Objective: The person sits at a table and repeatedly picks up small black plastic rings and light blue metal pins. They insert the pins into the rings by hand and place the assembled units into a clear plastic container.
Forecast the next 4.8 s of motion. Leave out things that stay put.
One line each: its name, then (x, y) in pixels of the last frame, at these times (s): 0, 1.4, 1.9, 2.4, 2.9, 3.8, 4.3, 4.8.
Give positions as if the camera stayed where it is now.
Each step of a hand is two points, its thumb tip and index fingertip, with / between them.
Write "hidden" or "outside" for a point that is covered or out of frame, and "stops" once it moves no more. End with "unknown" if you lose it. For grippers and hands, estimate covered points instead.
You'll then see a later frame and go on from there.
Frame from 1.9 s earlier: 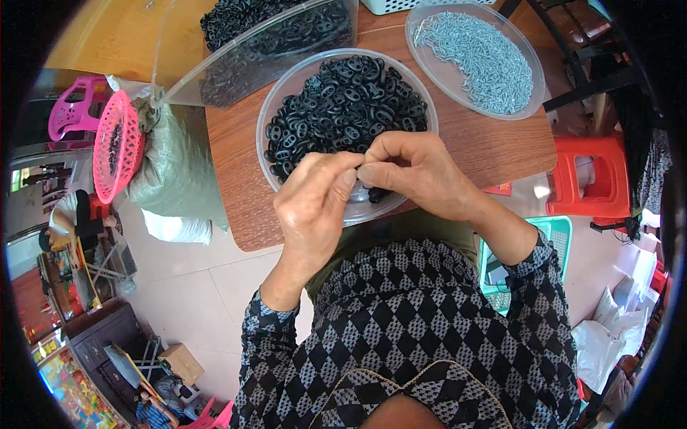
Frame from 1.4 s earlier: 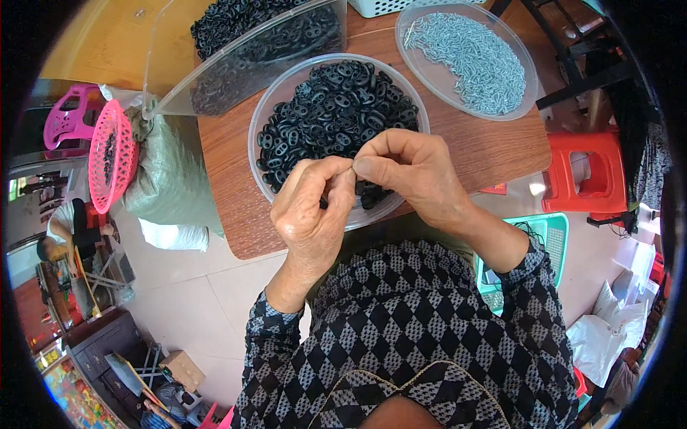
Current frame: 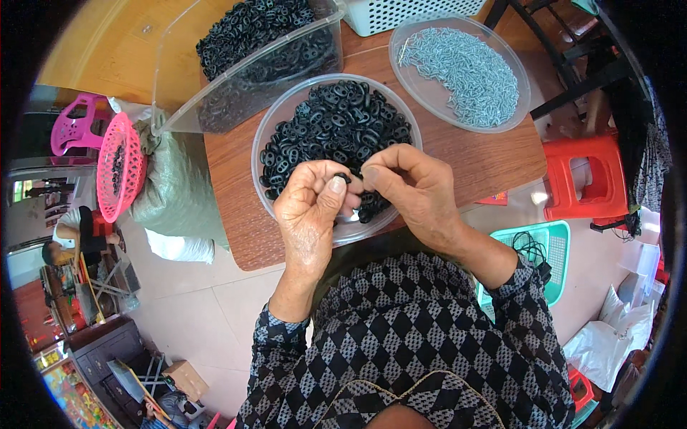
black plastic ring: (341, 178) (349, 179) (340, 178) (348, 187) (330, 176) (308, 184) (322, 183) (337, 173)
light blue metal pin: (357, 176) (354, 177) (348, 177) (355, 185) (338, 176) (315, 183) (328, 183) (345, 171)
left hand: (342, 175)/(345, 171) (349, 181)/(353, 175) (339, 179)/(343, 170) (348, 189)/(353, 182) (329, 177)/(328, 164) (307, 185)/(307, 173) (319, 183)/(321, 170) (334, 175)/(337, 165)
right hand: (371, 173)/(370, 175) (360, 181)/(365, 183) (361, 180)/(359, 179) (360, 191)/(372, 191) (428, 134)/(426, 124) (390, 171)/(401, 164) (386, 174)/(382, 158) (360, 161)/(353, 161)

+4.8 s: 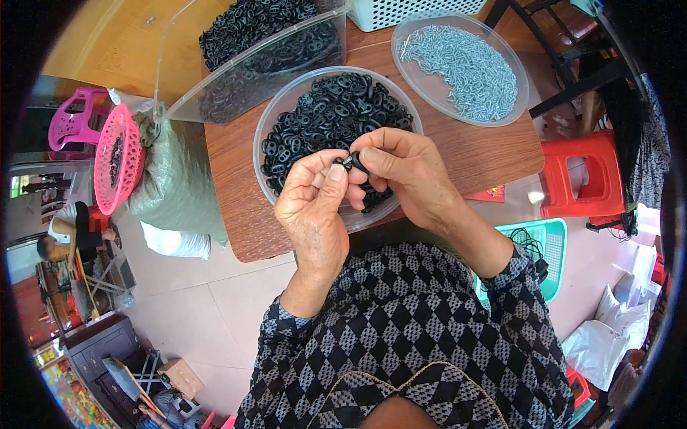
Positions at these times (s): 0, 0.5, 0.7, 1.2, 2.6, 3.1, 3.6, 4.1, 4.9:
black plastic ring: (340, 163) (332, 163) (326, 163) (327, 168) (340, 173) (336, 175) (329, 174) (330, 174) (342, 184)
black plastic ring: (357, 161) (352, 163) (348, 163) (350, 170) (354, 162) (352, 162) (347, 173) (352, 176) (347, 166)
light blue metal pin: (348, 161) (338, 158) (333, 160) (333, 165) (345, 169) (342, 170) (333, 169) (336, 169) (346, 178)
left hand: (337, 165)/(340, 155) (328, 163)/(330, 153) (323, 165)/(325, 154) (325, 170)/(325, 158) (334, 174)/(335, 160) (332, 176)/(332, 164) (325, 176)/(324, 165) (327, 176)/(326, 163) (340, 184)/(330, 167)
right hand: (363, 151)/(356, 152) (362, 158)/(350, 150) (357, 173)/(349, 155) (357, 180)/(349, 165) (364, 161)/(352, 154) (357, 159)/(355, 149) (360, 174)/(355, 165) (363, 178)/(358, 167) (358, 160)/(357, 158)

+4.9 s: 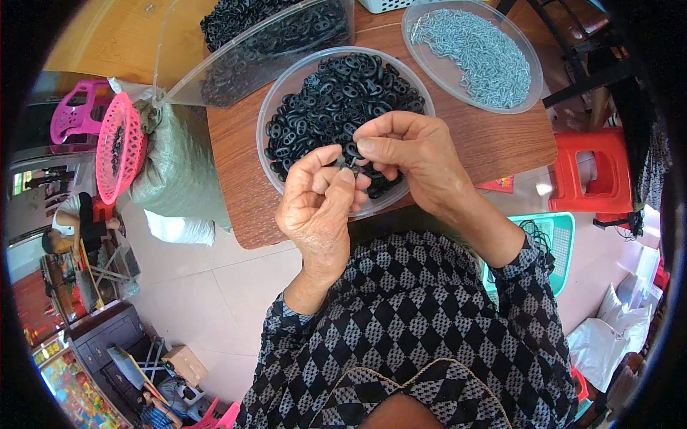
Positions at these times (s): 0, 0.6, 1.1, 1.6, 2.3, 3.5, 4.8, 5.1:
left hand: (345, 169)/(334, 151) (344, 171)/(333, 150) (344, 173)/(332, 149) (341, 172)/(331, 150) (342, 173)/(332, 150) (346, 167)/(339, 138) stops
right hand: (364, 144)/(363, 141) (364, 147)/(361, 140) (362, 150)/(358, 141) (364, 145)/(360, 143) (361, 147)/(358, 140) (365, 162)/(356, 150) (367, 174)/(362, 148) (365, 174)/(362, 148)

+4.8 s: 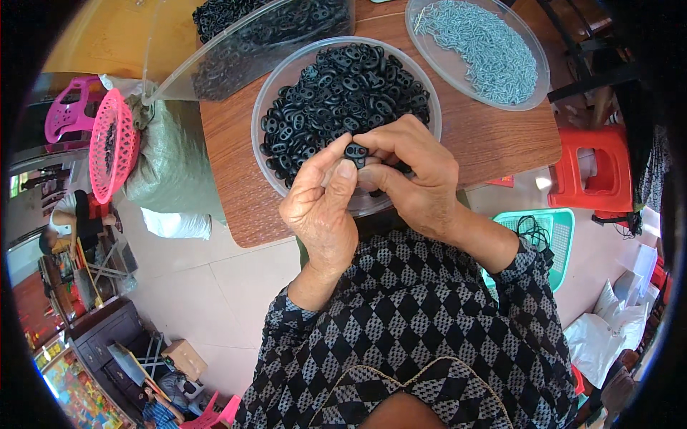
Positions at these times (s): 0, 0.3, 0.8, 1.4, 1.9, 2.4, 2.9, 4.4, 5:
left hand: (347, 161)/(338, 135) (352, 167)/(341, 138) (355, 168)/(344, 140) (353, 162)/(346, 138) (359, 167)/(354, 145) (358, 169)/(350, 144) (354, 167)/(349, 142) (358, 169)/(351, 139) (363, 169)/(354, 140)
right hand: (369, 170)/(364, 145) (366, 171)/(364, 144) (372, 169)/(368, 143) (370, 172)/(366, 147) (380, 155)/(372, 153) (379, 157)/(370, 155) (373, 173)/(369, 151) (377, 174)/(377, 141) (379, 169)/(379, 143)

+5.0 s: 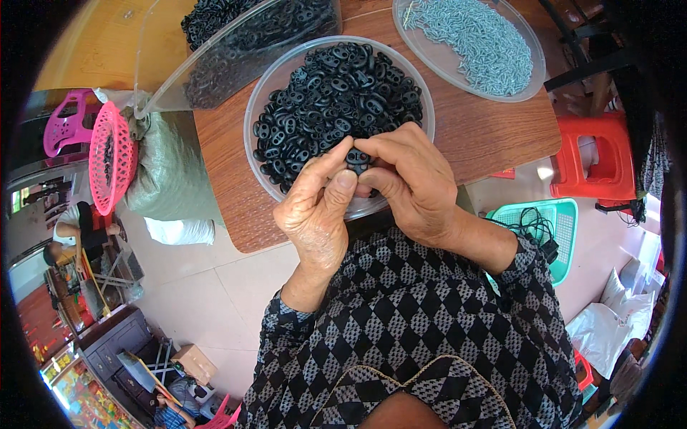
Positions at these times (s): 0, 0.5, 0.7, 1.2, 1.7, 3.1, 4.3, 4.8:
black plastic ring: hidden hidden hidden hidden hidden (342, 152) (345, 169) (346, 169)
left hand: (354, 172)/(344, 143) (352, 171)/(342, 140) (356, 170)/(344, 139) (357, 180)/(347, 153) (353, 169)/(346, 140) (336, 162)/(336, 147) (337, 172)/(328, 150) (346, 177)/(339, 157)
right hand: (371, 171)/(369, 145) (366, 171)/(367, 145) (365, 174)/(368, 146) (366, 176)/(367, 149) (375, 169)/(379, 151) (448, 45)/(445, 34) (359, 169)/(345, 156) (367, 175)/(355, 160)

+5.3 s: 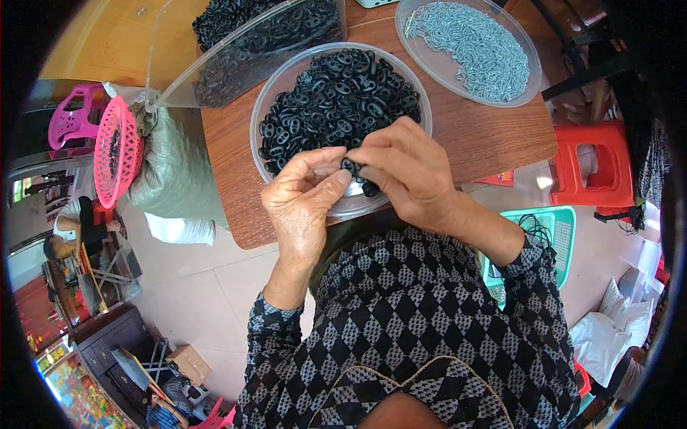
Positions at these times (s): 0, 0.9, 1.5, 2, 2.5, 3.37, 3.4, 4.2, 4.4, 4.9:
black plastic ring: hidden hidden hidden (356, 172) (361, 178) (355, 181) (354, 181) (348, 145) (351, 143) (335, 147)
light blue metal pin: hidden hidden hidden hidden hidden hidden hidden hidden (359, 133) (344, 141)
left hand: (343, 172)/(341, 153) (350, 178)/(358, 165) (352, 171)/(348, 166) (357, 174)/(353, 164) (358, 179)/(354, 171) (351, 179)/(350, 174) (350, 179)/(350, 175) (338, 139)/(346, 135) (343, 142)/(346, 134) (333, 148)/(338, 141)
right hand: (374, 166)/(362, 155) (417, 138)/(417, 124) (458, 78)/(455, 72) (454, 75)/(451, 68) (448, 77)/(449, 68) (417, 70)/(421, 68) (418, 71)/(421, 68) (392, 120)/(385, 114) (371, 137)/(363, 124) (351, 143)/(348, 129)

